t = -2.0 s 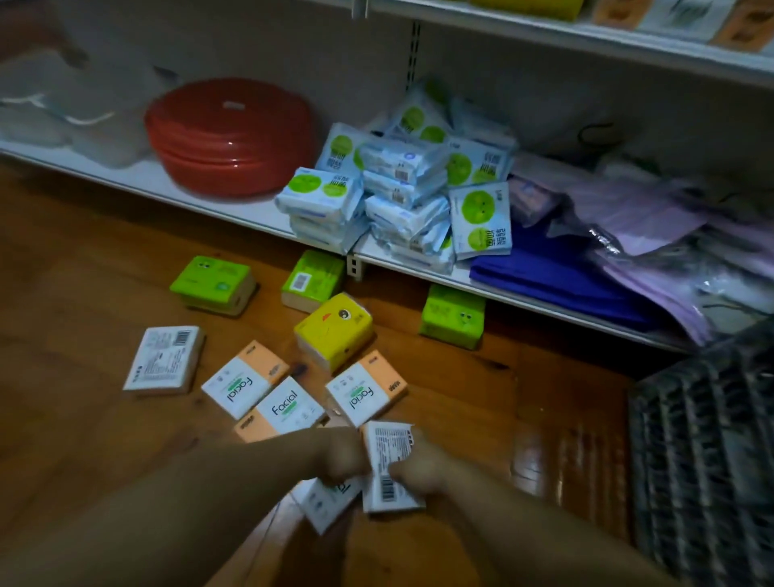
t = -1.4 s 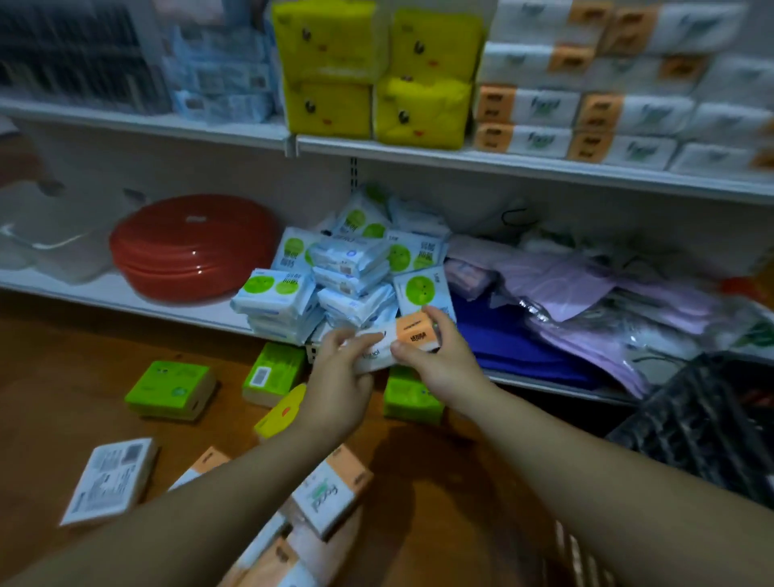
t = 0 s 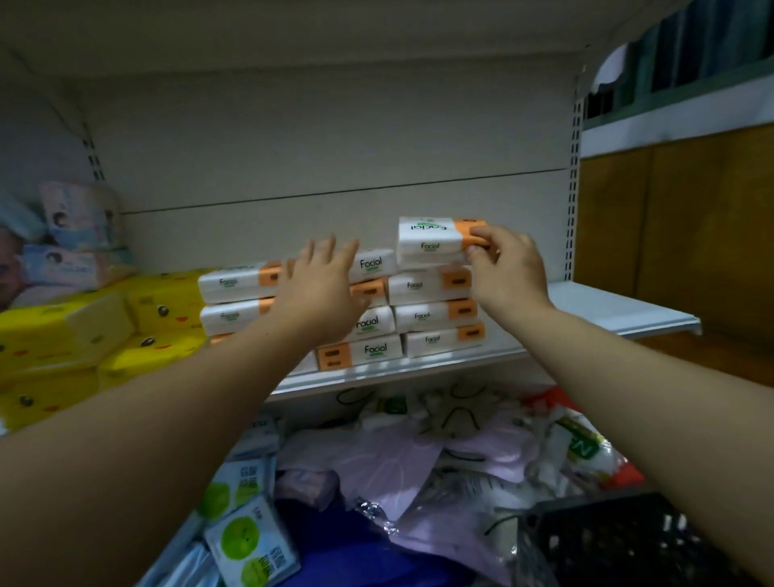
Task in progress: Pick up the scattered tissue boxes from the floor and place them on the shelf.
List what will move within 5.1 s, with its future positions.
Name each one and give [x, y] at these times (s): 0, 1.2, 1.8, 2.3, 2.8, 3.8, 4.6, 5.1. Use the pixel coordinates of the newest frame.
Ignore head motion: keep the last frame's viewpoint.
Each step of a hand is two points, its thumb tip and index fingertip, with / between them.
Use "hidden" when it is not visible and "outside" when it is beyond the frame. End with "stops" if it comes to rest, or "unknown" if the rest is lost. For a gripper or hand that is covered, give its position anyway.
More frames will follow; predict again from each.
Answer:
white and orange Facial tissue pack: [441, 240] [422, 256] stops
white and orange Facial tissue pack: outside outside outside outside [12, 546] [253, 220] [257, 244] [260, 247]
left hand: [369, 288]/[354, 224] outside/[120, 519] unknown
right hand: [475, 241]/[470, 225] [163, 562]/[181, 512] outside outside [36, 573]/[112, 475] [274, 220]/[285, 213] [270, 244]/[281, 247] [276, 240]/[290, 249]

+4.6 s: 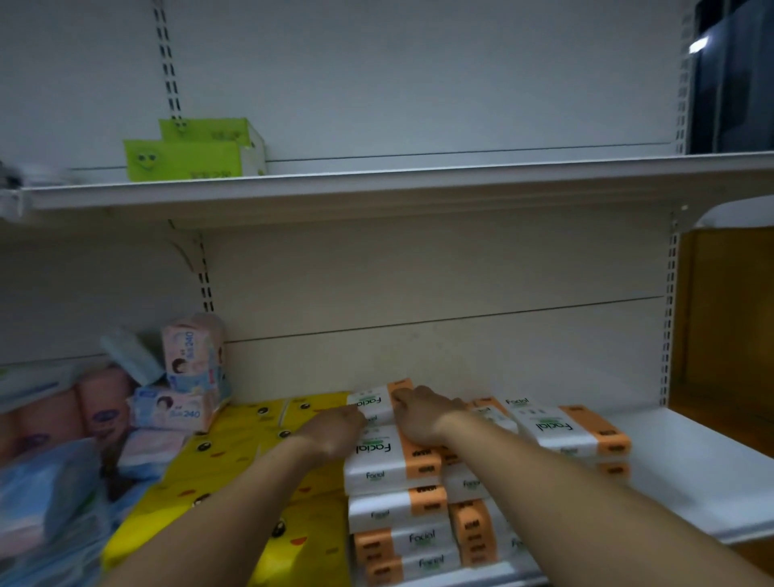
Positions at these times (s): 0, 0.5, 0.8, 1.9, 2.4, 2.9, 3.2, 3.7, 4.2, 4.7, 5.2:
white and orange Facial tissue pack: [380, 402] [384, 405] [370, 417] stops
white and orange Facial tissue pack: hidden hidden hidden hidden hidden hidden outside [308, 477] [454, 371] [460, 397] [455, 393]
left hand: [358, 409]/[364, 419] [366, 416]/[362, 402] [338, 429]/[335, 401] outside unknown
right hand: [396, 405]/[396, 396] [403, 402]/[406, 399] [362, 414]/[365, 402] outside unknown

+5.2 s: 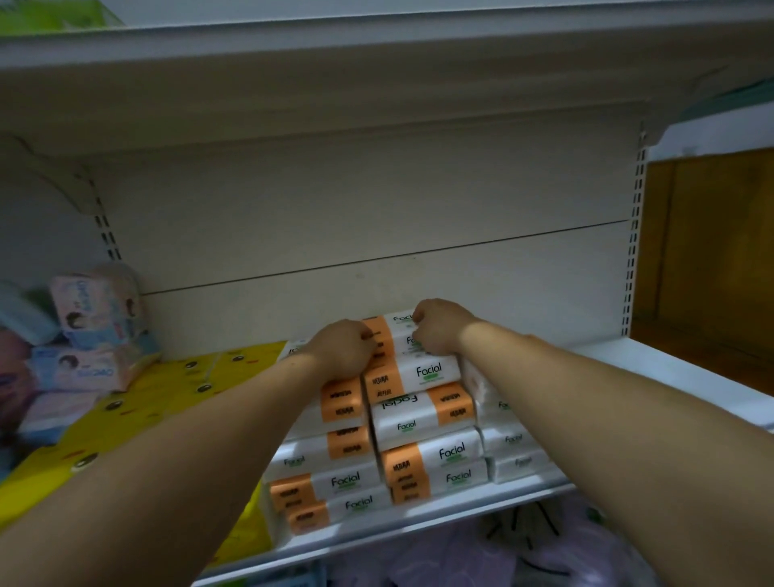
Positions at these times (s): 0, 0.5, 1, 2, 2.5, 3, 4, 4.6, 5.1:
white and orange Facial tissue pack: [394, 332] [396, 334] [395, 344] hidden hidden hidden hidden [424, 344] [424, 344]
white and orange Facial tissue pack: outside outside outside outside outside outside [196, 425] [479, 278] [464, 333]
left hand: [373, 337]/[373, 333] [377, 335]/[374, 347] [375, 335]/[377, 330] outside outside outside [171, 471]/[134, 436] [421, 302]/[416, 294] [419, 343]/[405, 362]
right hand: [421, 331]/[415, 321] [421, 336]/[424, 344] [413, 329]/[429, 349] outside outside outside [175, 516]/[229, 382] [474, 292]/[473, 260] [475, 330]/[470, 320]

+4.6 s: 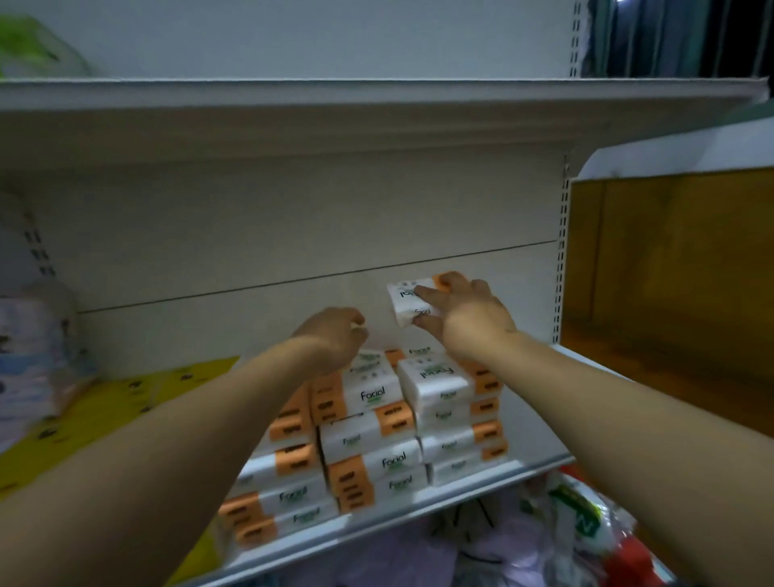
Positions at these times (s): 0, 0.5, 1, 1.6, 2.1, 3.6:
white and orange Facial tissue pack: [420, 299] [411, 340] hidden hidden hidden hidden
left hand: [367, 322]/[363, 312] [366, 358]/[354, 376] [358, 361]/[354, 361] [67, 505]/[82, 438] outside outside
right hand: [415, 313]/[415, 282] [419, 345]/[415, 334] [407, 330]/[410, 340] [114, 491]/[135, 444] outside outside

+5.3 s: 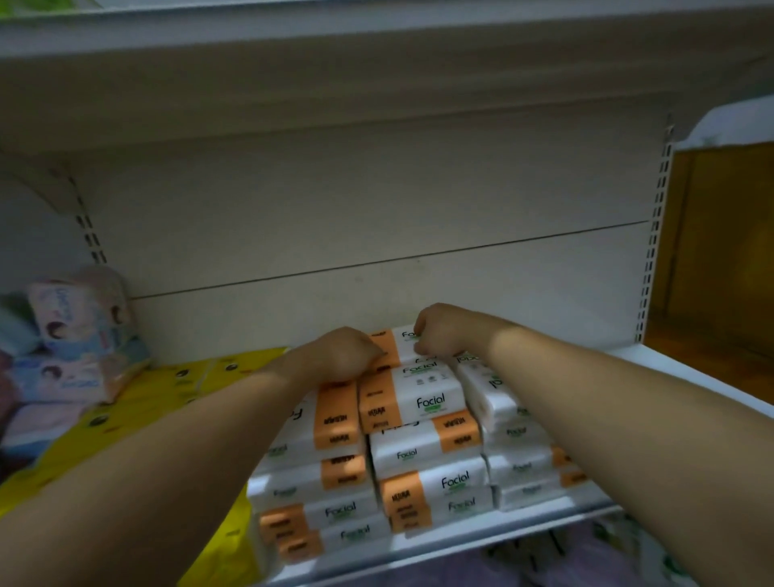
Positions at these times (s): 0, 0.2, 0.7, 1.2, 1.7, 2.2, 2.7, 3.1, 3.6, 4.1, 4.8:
white and orange Facial tissue pack: outside outside outside outside outside outside outside outside outside [400, 436] [486, 329]
left hand: [378, 349]/[373, 370] [377, 351]/[372, 365] [349, 348]/[341, 335] [216, 480]/[220, 412] outside outside outside outside outside [372, 474]/[368, 412] [460, 324]/[461, 324]
right hand: [423, 348]/[423, 345] [425, 347]/[430, 351] [425, 346]/[427, 341] [215, 453]/[229, 408] outside outside outside outside outside [423, 488]/[434, 369] [501, 326]/[492, 310]

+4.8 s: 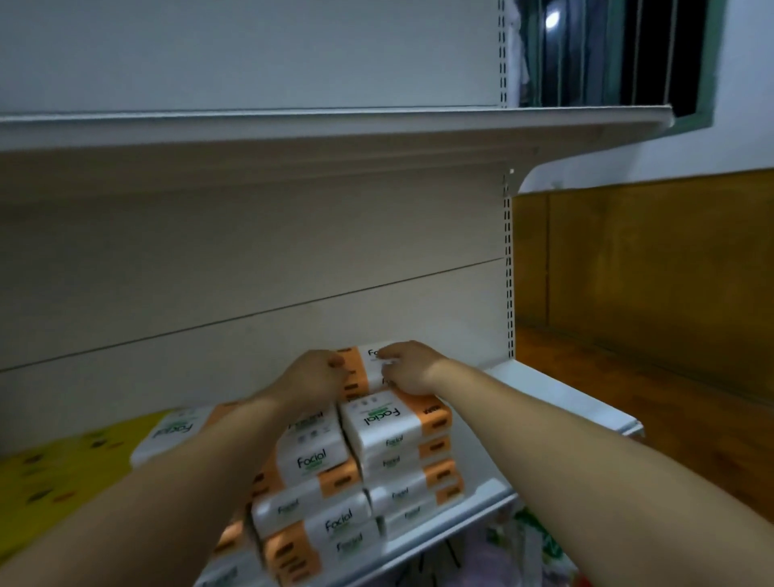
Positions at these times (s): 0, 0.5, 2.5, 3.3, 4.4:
white and orange Facial tissue pack: [366, 368] [360, 384] stops
white and orange Facial tissue pack: hidden hidden hidden outside [113, 516]
left hand: [342, 366]/[347, 365] [318, 378]/[314, 359] unknown
right hand: [379, 364]/[375, 349] [352, 357]/[353, 336] unknown

